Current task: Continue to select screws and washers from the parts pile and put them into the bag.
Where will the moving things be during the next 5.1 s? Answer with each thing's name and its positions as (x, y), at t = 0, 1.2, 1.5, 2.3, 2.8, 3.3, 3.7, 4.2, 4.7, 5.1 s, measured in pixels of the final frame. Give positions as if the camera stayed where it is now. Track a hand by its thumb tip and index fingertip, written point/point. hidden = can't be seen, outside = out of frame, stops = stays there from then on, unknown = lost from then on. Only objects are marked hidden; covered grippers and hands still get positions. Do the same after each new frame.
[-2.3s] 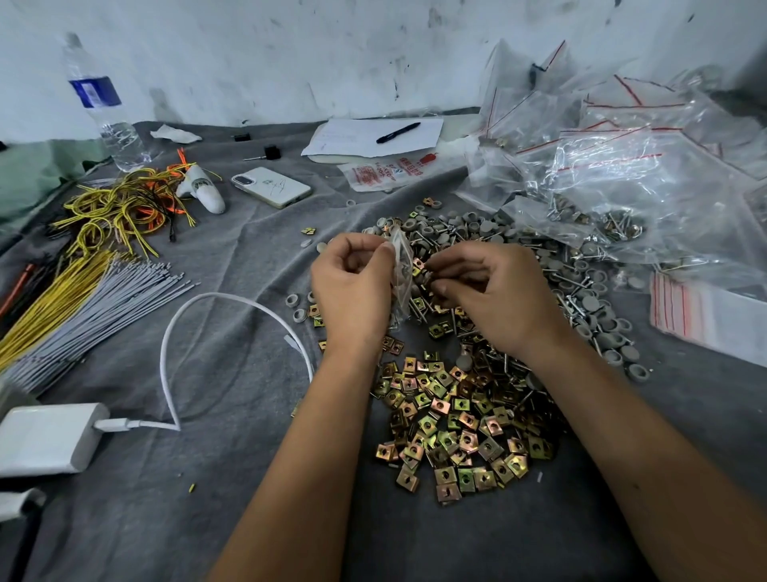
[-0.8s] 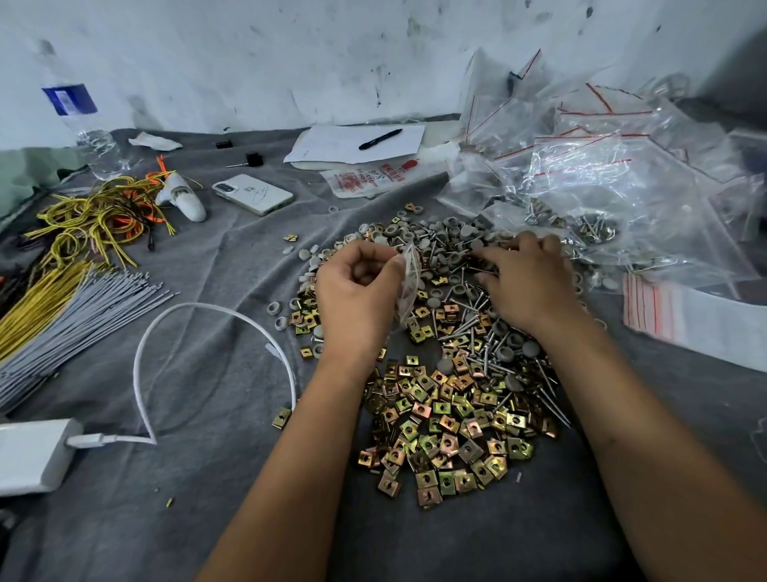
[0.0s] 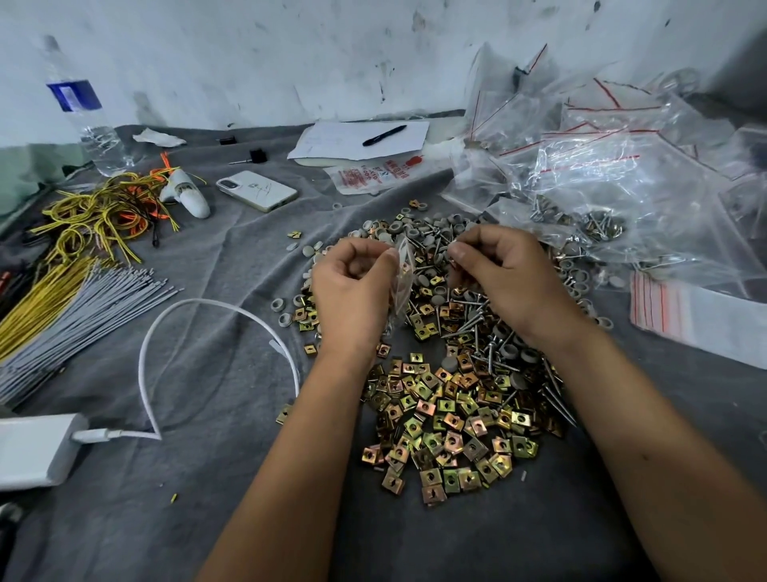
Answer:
clear zip bag filled with parts: (403, 276) (415, 272) (408, 259) (426, 224) (460, 259) (458, 301) (463, 305) (463, 311) (464, 308) (465, 302)
left hand: (389, 255)/(391, 257) (392, 249)/(393, 248) (391, 243)/(381, 239) (338, 226)/(366, 229) (442, 274)/(460, 291) (426, 257)/(424, 263) (432, 270)/(428, 271) (436, 279)/(432, 278) (429, 274)/(426, 279) (424, 269)/(420, 277)
right hand: (452, 252)/(445, 259) (433, 249)/(442, 239) (415, 281)/(421, 263) (456, 173)/(450, 159) (496, 217)/(497, 202) (455, 248)/(457, 219) (448, 263)/(445, 251) (443, 270)/(442, 263) (455, 257)/(456, 255) (469, 244)/(468, 242)

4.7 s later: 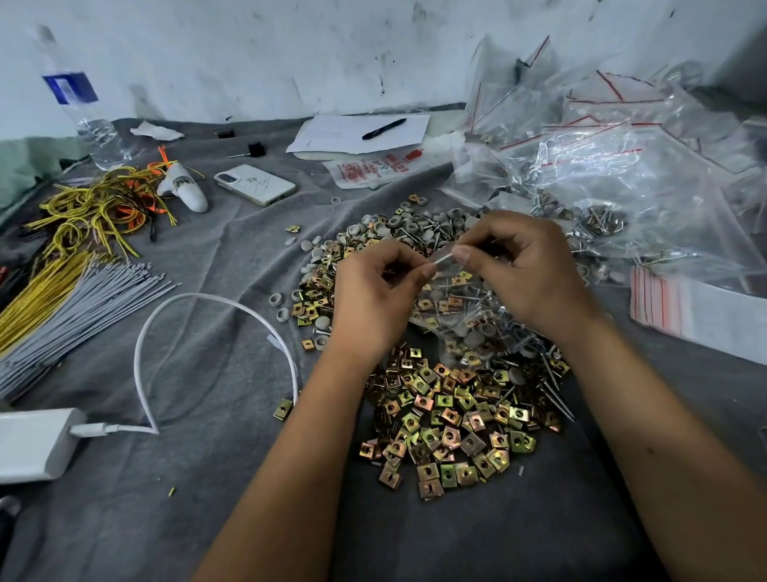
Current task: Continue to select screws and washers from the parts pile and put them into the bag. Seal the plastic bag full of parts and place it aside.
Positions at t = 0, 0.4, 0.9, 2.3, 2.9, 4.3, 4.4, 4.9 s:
clear zip bag filled with parts: (463, 302) (463, 296) (460, 290) (519, 172) (652, 229) (701, 238) stops
clear zip bag with red stripe: (701, 313) (701, 313) (701, 313) (701, 313) (701, 313) (734, 324) (740, 324) outside
left hand: (427, 269)/(425, 274) (422, 263)/(418, 271) (410, 250)/(407, 255) (510, 228)/(495, 231) (647, 232)/(622, 189) (716, 322)/(724, 296) (718, 321)/(724, 295) outside/(747, 336)
right hand: (454, 252)/(455, 249) (468, 238)/(466, 236) (483, 227)/(482, 225) (526, 196)/(522, 197) (653, 220)/(682, 216) (746, 295)/(748, 319) (755, 295)/(750, 311) outside

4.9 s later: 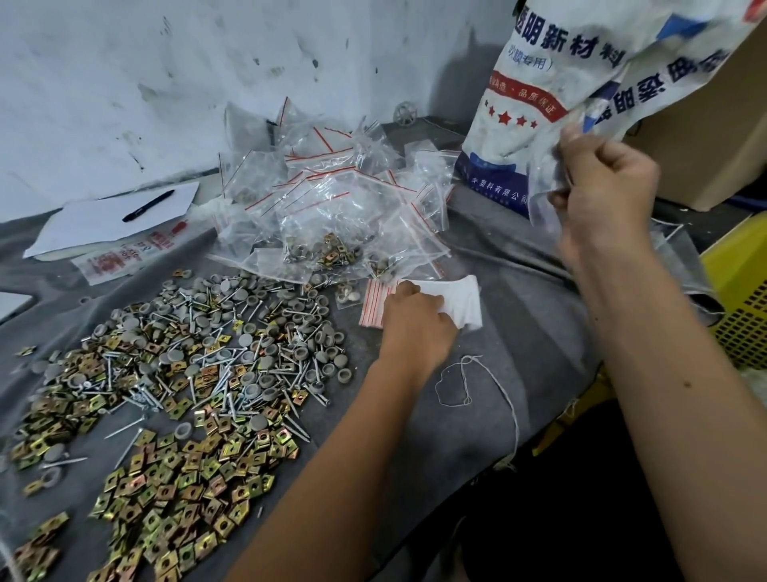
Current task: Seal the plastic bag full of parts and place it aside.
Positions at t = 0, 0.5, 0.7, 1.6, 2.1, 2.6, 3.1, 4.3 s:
clear zip bag with red stripe: (554, 180) (243, 211) (142, 277) (119, 338) (119, 338) (119, 337) (125, 339) (145, 341)
left hand: (439, 311)/(438, 313) (258, 293)/(264, 285) (111, 350)/(99, 333) (140, 342)/(166, 341) (150, 344)/(163, 346) (144, 343)/(158, 348) (154, 350)/(160, 353) (161, 351)/(164, 370)
right hand: (563, 128)/(554, 153) (284, 203)/(262, 213) (209, 260)/(206, 281) (146, 350)/(168, 350) (164, 354)/(162, 357) (161, 347)/(161, 355) (167, 346)/(169, 356) (172, 348)/(186, 363)

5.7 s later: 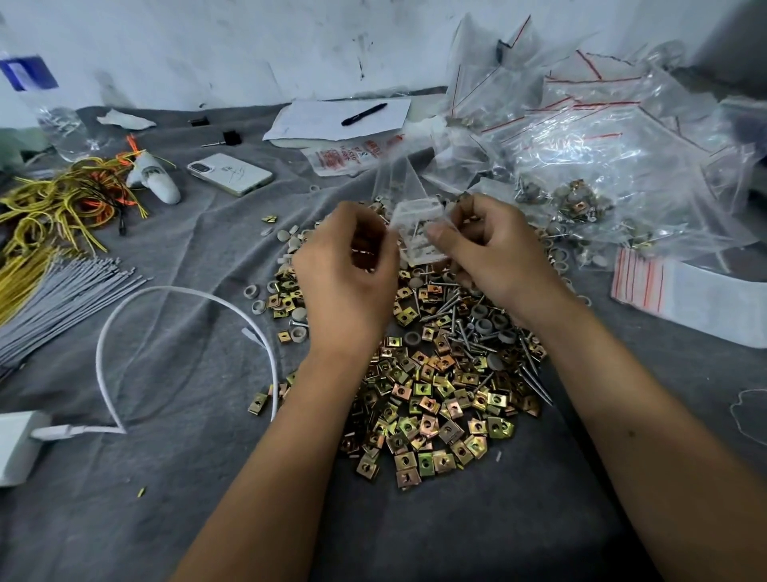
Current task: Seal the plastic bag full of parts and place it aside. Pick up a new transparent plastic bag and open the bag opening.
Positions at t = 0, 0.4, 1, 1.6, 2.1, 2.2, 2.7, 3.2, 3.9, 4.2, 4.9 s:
clear zip bag with red stripe: (405, 214) (362, 224) (392, 241) (415, 263) (419, 263) stops
left hand: (391, 227)/(382, 228) (343, 225)/(341, 222) (387, 236)/(391, 245) (402, 249)/(404, 263) stops
right hand: (425, 227)/(445, 232) (405, 350)/(411, 331) (409, 265)/(416, 251) (483, 337)/(467, 305) (441, 248)/(432, 240) (431, 250)/(424, 237) (437, 246)/(434, 234) (446, 280)/(450, 265) (448, 278)/(447, 264) (432, 270)/(429, 250) (468, 298)/(475, 287)

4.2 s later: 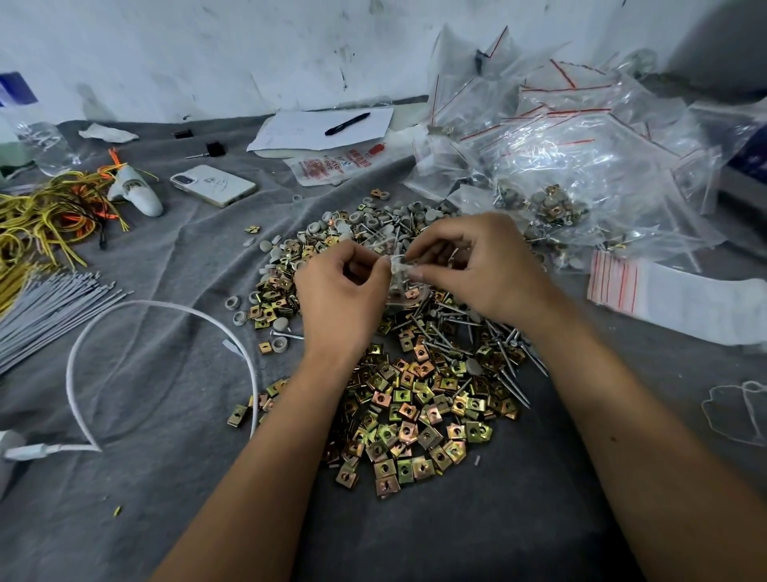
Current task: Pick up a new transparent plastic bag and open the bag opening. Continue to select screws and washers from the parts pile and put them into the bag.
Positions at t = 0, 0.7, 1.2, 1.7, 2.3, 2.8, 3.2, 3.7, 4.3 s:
left hand: (384, 257)/(387, 270) (384, 258)/(386, 269) (384, 257)/(385, 270) (374, 252)/(378, 263) (374, 252)/(377, 264) (376, 252)/(380, 265) (368, 252)/(372, 263) stops
right hand: (410, 277)/(407, 258) (448, 304)/(455, 293) (402, 274)/(399, 256) (420, 297)/(421, 288) (424, 254)/(424, 257) (420, 243)/(423, 230) (412, 314)/(426, 294) (422, 257)/(428, 248) (433, 233)/(435, 229)

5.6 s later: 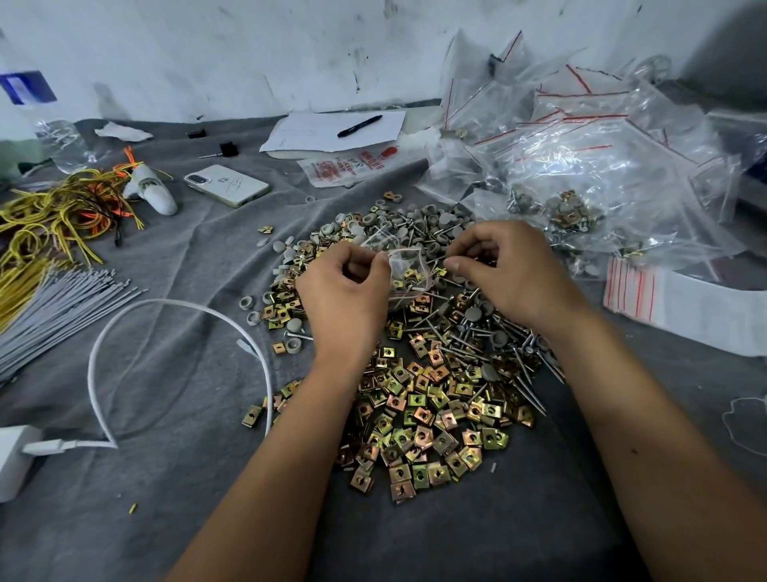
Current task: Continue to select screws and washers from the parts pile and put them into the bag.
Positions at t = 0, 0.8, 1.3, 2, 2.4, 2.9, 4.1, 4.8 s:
clear zip bag with red stripe: (404, 264) (408, 269) (402, 265) (414, 267) (408, 260) (388, 257) stops
left hand: (380, 254)/(384, 266) (390, 258)/(394, 268) (382, 253)/(385, 266) (399, 253)/(399, 264) (386, 249)/(389, 260) (362, 242)/(365, 254) stops
right hand: (443, 263)/(446, 257) (431, 264)/(427, 243) (428, 313)/(442, 312) (430, 272)/(421, 251) (441, 264)/(446, 263) (440, 318)/(443, 308) (471, 236)/(467, 223) (422, 310)/(419, 294)

